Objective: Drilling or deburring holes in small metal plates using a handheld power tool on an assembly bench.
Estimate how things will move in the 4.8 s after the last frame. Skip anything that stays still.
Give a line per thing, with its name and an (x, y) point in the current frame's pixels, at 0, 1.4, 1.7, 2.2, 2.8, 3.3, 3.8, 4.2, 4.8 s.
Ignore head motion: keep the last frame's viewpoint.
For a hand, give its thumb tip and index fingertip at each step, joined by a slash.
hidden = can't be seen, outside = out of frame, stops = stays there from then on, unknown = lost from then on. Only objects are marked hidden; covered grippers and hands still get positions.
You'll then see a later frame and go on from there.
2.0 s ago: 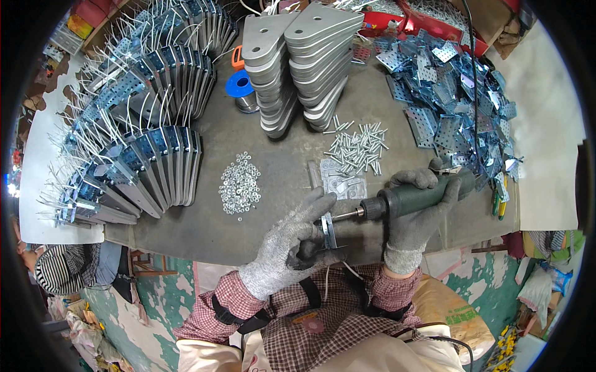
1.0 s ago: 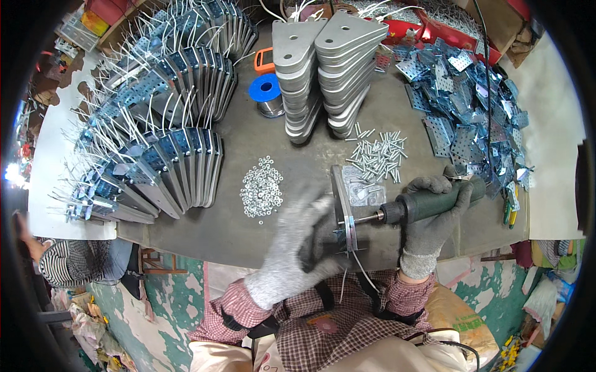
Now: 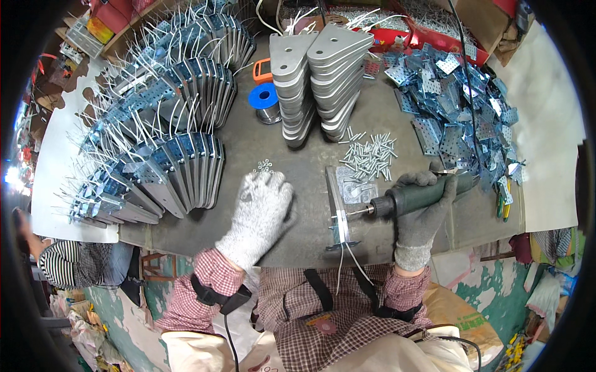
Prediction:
dark green electric screwdriver: (419, 196) (424, 202) (477, 174) (458, 194) (463, 193) stops
triangular wired plate with brackets attached: (339, 218) (339, 235) (331, 231) (330, 231) (165, 195) (148, 208) stops
triangular metal plate with white wires: hidden hidden hidden hidden hidden (334, 51) (369, 178) (342, 225) (349, 226)
blue perforated metal bracket: hidden hidden hidden hidden hidden hidden (480, 137) (431, 182) (374, 223)
left hand: (289, 208)/(285, 195) (322, 245)/(336, 226) (316, 237)/(330, 221) (320, 246)/(320, 215) (197, 216)/(159, 206) (382, 51)/(346, 32) (381, 210)/(378, 124) (354, 256)/(356, 196) (360, 255)/(365, 196)
right hand: (454, 177)/(438, 168) (456, 194)/(435, 188) (460, 185)/(451, 159) (480, 171)/(481, 156) (446, 121)/(452, 105) (461, 135)/(460, 119) (482, 137)/(486, 119) (443, 179)/(443, 157) (390, 180)/(395, 162)

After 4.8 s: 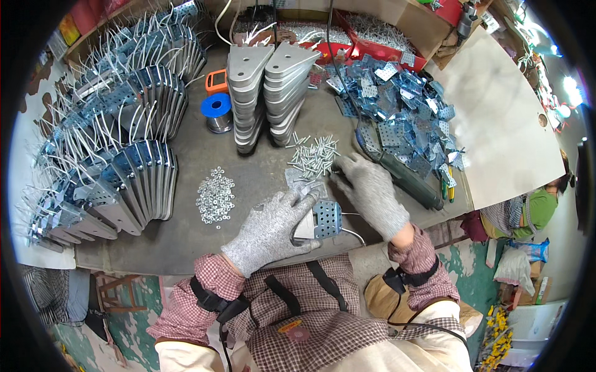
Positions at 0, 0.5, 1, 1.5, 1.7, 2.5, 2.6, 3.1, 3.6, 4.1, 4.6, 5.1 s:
triangular metal plate with white wires: (304, 223) (306, 223) (305, 220) (306, 221) (304, 221) (366, 213) (363, 210) (362, 217) (319, 236) (308, 238) (309, 234) (287, 232)
blue perforated metal bracket: (327, 218) (323, 222) (326, 214) (328, 212) (324, 207) (367, 204) (364, 200) (364, 205) (314, 200) hidden hidden hidden
blue perforated metal bracket: hidden hidden hidden hidden hidden hidden hidden (282, 237) (298, 222) (294, 216) (297, 212) (279, 213)
left hand: (318, 249)/(315, 194) (320, 247)/(307, 195) (320, 243)/(305, 192) (321, 240)/(318, 191) (321, 239)/(317, 190) (377, 135)/(385, 130) (365, 132)/(362, 130) (266, 234)/(280, 226) (287, 221)/(278, 204) (283, 221)/(277, 204) (291, 220)/(280, 198) (300, 267)/(275, 224)
right hand: (337, 178)/(340, 161) (320, 204)/(319, 194) (330, 175)/(339, 154) (343, 171)/(342, 159) (328, 231)/(321, 223) (361, 227)/(371, 203) (355, 225)/(367, 201) (354, 234)/(367, 210) (321, 237)/(312, 201) (313, 244)/(301, 210) (316, 241)/(303, 208) (318, 246)/(308, 221)

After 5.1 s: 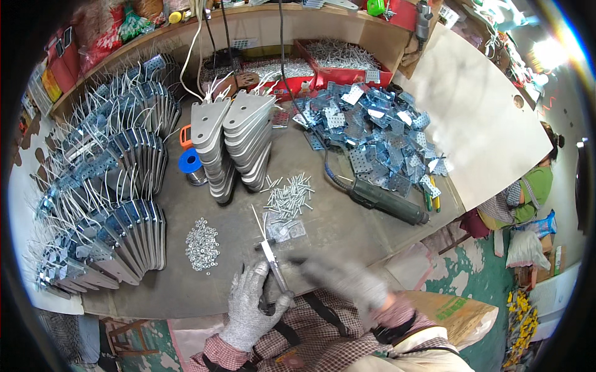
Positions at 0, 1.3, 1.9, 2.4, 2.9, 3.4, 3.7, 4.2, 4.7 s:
dark green electric screwdriver: (387, 202) (356, 229) (354, 224) (353, 223) (350, 224) (349, 224) (352, 228) (355, 221) (358, 221)
triangular metal plate with white wires: (276, 270) (288, 277) (289, 276) (289, 274) (288, 274) (287, 273) (284, 275) (284, 278) (273, 265)
blue perforated metal bracket: (265, 253) (276, 260) (276, 256) (276, 255) (276, 255) (276, 254) (274, 257) (269, 258) (271, 263)
left hand: (292, 300)/(263, 264) (301, 305)/(280, 265) (222, 246)/(221, 238) (242, 247)/(239, 236) (287, 281)/(273, 276) (276, 286)/(271, 273) (282, 280)/(275, 271) (277, 281)/(261, 264) (282, 294)/(280, 269)
right hand: (305, 280)/(294, 257) (384, 204)/(368, 194) (379, 201)/(359, 187) (378, 198)/(359, 188) (374, 197)/(358, 194) (373, 196)/(356, 197) (381, 199)/(365, 200) (370, 199)/(354, 193) (387, 195)/(368, 186)

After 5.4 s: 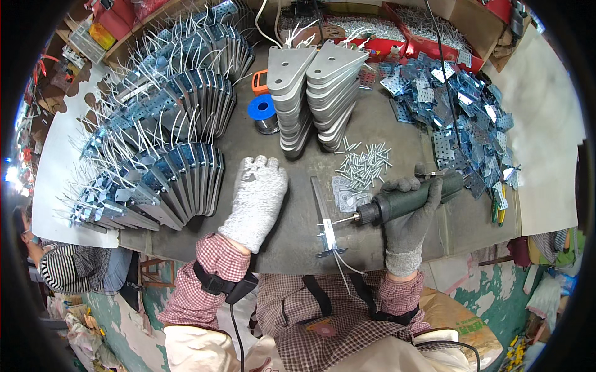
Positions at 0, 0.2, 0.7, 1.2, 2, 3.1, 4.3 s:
dark green electric screwdriver: (410, 199) (408, 200) (404, 200) (403, 199) (403, 198) (421, 192) (410, 200)
left hand: (275, 187)/(276, 175) (307, 230)/(300, 215) (320, 241)/(314, 228) (336, 258)/(311, 221) (324, 243)/(313, 214) (319, 231)/(316, 218) (318, 235)/(316, 223)
right hand: (440, 181)/(420, 167) (440, 182)/(420, 170) (438, 183)/(421, 180) (437, 182)/(416, 166) (436, 181)/(418, 170) (464, 195)/(443, 167) (438, 185)/(423, 184)

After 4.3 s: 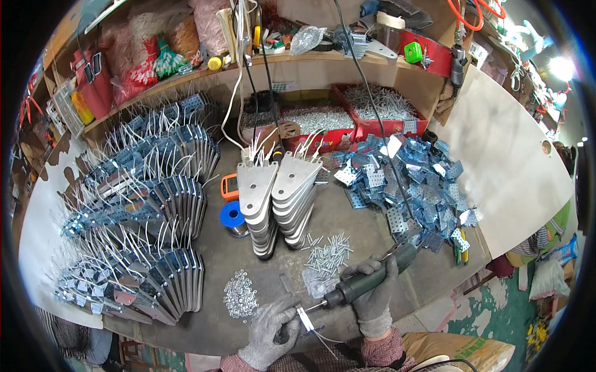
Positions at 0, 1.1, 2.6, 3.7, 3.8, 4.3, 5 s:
dark green electric screwdriver: (370, 279) (431, 259) (411, 271) (411, 271) (411, 271) (430, 251) (373, 279)
right hand: (394, 257)/(381, 259) (438, 244)/(430, 240) (357, 246)/(356, 236) (313, 309)/(313, 288) (317, 317)/(317, 292) (429, 256)/(433, 236) (414, 253)/(395, 246)

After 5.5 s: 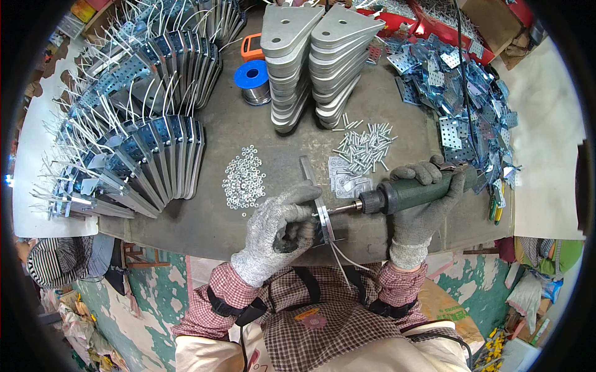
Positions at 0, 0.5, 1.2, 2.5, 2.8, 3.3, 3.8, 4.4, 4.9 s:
dark green electric screwdriver: (416, 191) (416, 192) (415, 190) (409, 187) (410, 188) (411, 188) (409, 185) (409, 196) (465, 181)
triangular metal plate with white wires: (318, 200) (319, 201) (319, 201) (317, 202) (317, 201) (317, 203) (318, 202) (329, 212) (332, 232)
blue perforated metal bracket: (329, 224) (330, 225) (330, 225) (328, 224) (328, 225) (330, 227) (329, 225) (342, 232) hidden
blue perforated metal bracket: (322, 226) (324, 227) (324, 227) (321, 226) (320, 227) (322, 228) (322, 227) (336, 234) (355, 236)
left hand: (315, 219)/(311, 206) (315, 222)/(312, 215) (313, 220)/(314, 207) (293, 226)/(300, 209) (294, 213)/(297, 200) (312, 231)/(308, 219) (313, 223)/(314, 210) (323, 244)/(339, 212) (326, 242)/(352, 223)
right hand: (464, 176)/(445, 164) (463, 174)/(446, 167) (460, 173)/(441, 159) (455, 170)/(433, 151) (456, 168)/(434, 152) (454, 168)/(437, 159) (454, 167)/(433, 159) (454, 179)/(445, 169) (455, 195)/(477, 159)

